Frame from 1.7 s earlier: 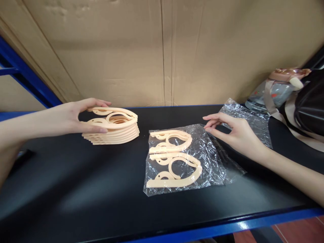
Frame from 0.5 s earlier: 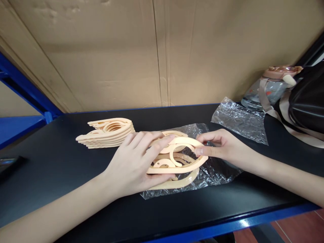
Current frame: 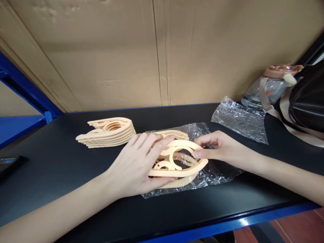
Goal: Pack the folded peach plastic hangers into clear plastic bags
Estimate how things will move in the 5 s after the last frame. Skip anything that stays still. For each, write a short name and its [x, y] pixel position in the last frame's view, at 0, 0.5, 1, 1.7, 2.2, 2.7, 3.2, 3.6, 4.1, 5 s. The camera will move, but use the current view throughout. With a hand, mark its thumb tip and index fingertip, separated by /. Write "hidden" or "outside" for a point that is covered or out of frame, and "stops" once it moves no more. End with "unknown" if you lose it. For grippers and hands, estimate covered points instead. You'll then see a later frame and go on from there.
folded peach plastic hanger: [179, 159] [178, 162] [178, 163] [177, 161] [183, 151] [194, 140] [236, 137] [227, 147] [218, 147] [202, 158]
left hand: [174, 174]/[173, 138] [168, 176]/[173, 139] [169, 179]/[177, 136] [171, 175]/[171, 141] [176, 168]/[178, 128] [181, 164]/[177, 124] [165, 180]/[170, 146] [166, 192]/[170, 146] [166, 194]/[175, 153] [165, 194]/[175, 153]
right hand: [192, 157]/[195, 160] [191, 160]/[193, 163] [192, 161]/[192, 163] [192, 158]/[192, 154] [189, 172]/[176, 134] [201, 152]/[186, 119] [232, 148]/[220, 116] [229, 159]/[210, 128] [222, 158]/[200, 129] [217, 172]/[194, 135]

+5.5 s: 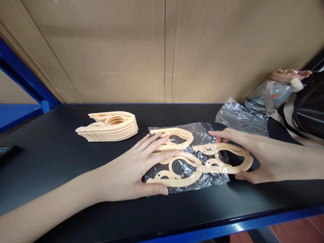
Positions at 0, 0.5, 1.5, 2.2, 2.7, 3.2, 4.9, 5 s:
folded peach plastic hanger: [224, 158] [210, 157] [194, 165] [174, 168] stops
right hand: [237, 172]/[210, 133] [223, 172]/[203, 136] [222, 166]/[197, 132] [204, 172]/[187, 139] [203, 174]/[186, 143] [204, 174]/[186, 144] [226, 165]/[203, 129] [228, 165]/[204, 130]

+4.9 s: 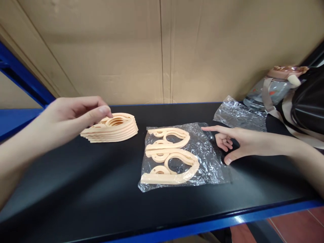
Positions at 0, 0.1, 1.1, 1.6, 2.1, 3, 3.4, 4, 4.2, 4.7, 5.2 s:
folded peach plastic hanger: [110, 124] [110, 124] [110, 124] [110, 124] [111, 122] [165, 143] [173, 146] [184, 150] [186, 146] [188, 150] [222, 121]
right hand: [223, 162]/[201, 128] [225, 162]/[201, 129] [222, 147]/[203, 124] [208, 130]/[209, 130] [208, 127]/[206, 130] [204, 140]/[203, 133] [190, 165]/[187, 144] [196, 170]/[198, 148] [198, 167]/[202, 145] [191, 170]/[196, 152] [223, 130]/[216, 110]

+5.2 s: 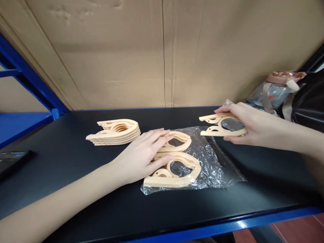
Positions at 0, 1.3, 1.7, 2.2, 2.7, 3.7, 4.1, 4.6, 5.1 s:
folded peach plastic hanger: [223, 125] [229, 147] [207, 146] [199, 150] [188, 150] [180, 148] [177, 147] [176, 147] [172, 147]
left hand: [173, 157]/[174, 137] [178, 177]/[177, 139] [176, 176]/[176, 139] [176, 175]/[177, 138] [177, 169]/[177, 139] [174, 161]/[175, 138] [171, 152]/[178, 144] [172, 157]/[174, 153] [174, 159]/[177, 139]
right hand: [224, 134]/[217, 114] [231, 155]/[214, 134] [214, 162]/[199, 137] [217, 165]/[197, 126] [203, 164]/[189, 126] [202, 157]/[189, 127] [199, 154]/[188, 127] [198, 154]/[187, 129] [193, 154]/[186, 131]

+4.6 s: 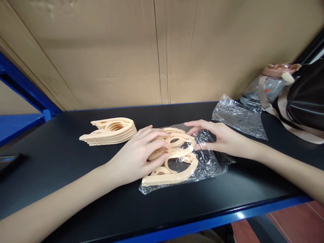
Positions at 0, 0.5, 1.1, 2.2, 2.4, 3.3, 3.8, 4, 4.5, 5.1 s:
folded peach plastic hanger: [171, 169] [171, 169] [174, 169] hidden hidden [171, 165] [174, 165] [175, 163] [180, 167] [181, 167]
folded peach plastic hanger: [172, 144] [169, 145] [169, 140] [170, 144] [171, 144] [179, 143] [179, 142] stops
left hand: [169, 155]/[170, 150] [171, 156]/[173, 136] [179, 187]/[191, 152] [203, 209]/[202, 171] [203, 206]/[203, 173] [208, 197]/[232, 194] [194, 194]/[194, 191] [191, 183]/[198, 182] [191, 175]/[192, 159] [193, 191]/[187, 170]
right hand: [195, 150]/[183, 126] [189, 150]/[182, 127] [211, 121]/[201, 119] [206, 131]/[205, 132] [204, 122]/[204, 124] [189, 129]/[189, 127] [191, 128]/[188, 131] [189, 128]/[185, 132] [185, 144]/[184, 135] [185, 142]/[184, 136]

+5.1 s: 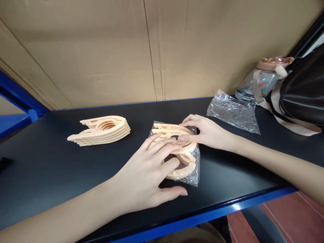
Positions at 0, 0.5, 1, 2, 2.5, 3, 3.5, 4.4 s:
folded peach plastic hanger: [175, 164] [175, 163] [175, 160] [158, 113] [154, 114] stops
folded peach plastic hanger: [173, 138] [172, 138] [173, 137] [155, 103] stops
clear plastic bag containing hangers: [173, 153] [172, 152] [173, 150] [157, 106] stops
empty clear plastic bag: [233, 112] [233, 112] [233, 112] [233, 117] [207, 174] [182, 170] [180, 172] [186, 155]
left hand: [186, 188]/[181, 168] [184, 177]/[184, 167] [177, 176]/[185, 162] [155, 121]/[161, 110] [176, 170]/[180, 157] [158, 163]/[166, 142] [166, 177]/[166, 135] [157, 136]/[157, 142]
right hand: [179, 139]/[179, 133] [180, 139]/[179, 133] [184, 128]/[178, 125] [213, 113]/[218, 119] [197, 153]/[182, 149] [199, 147]/[211, 147] [192, 127]/[190, 144] [192, 125]/[201, 133]

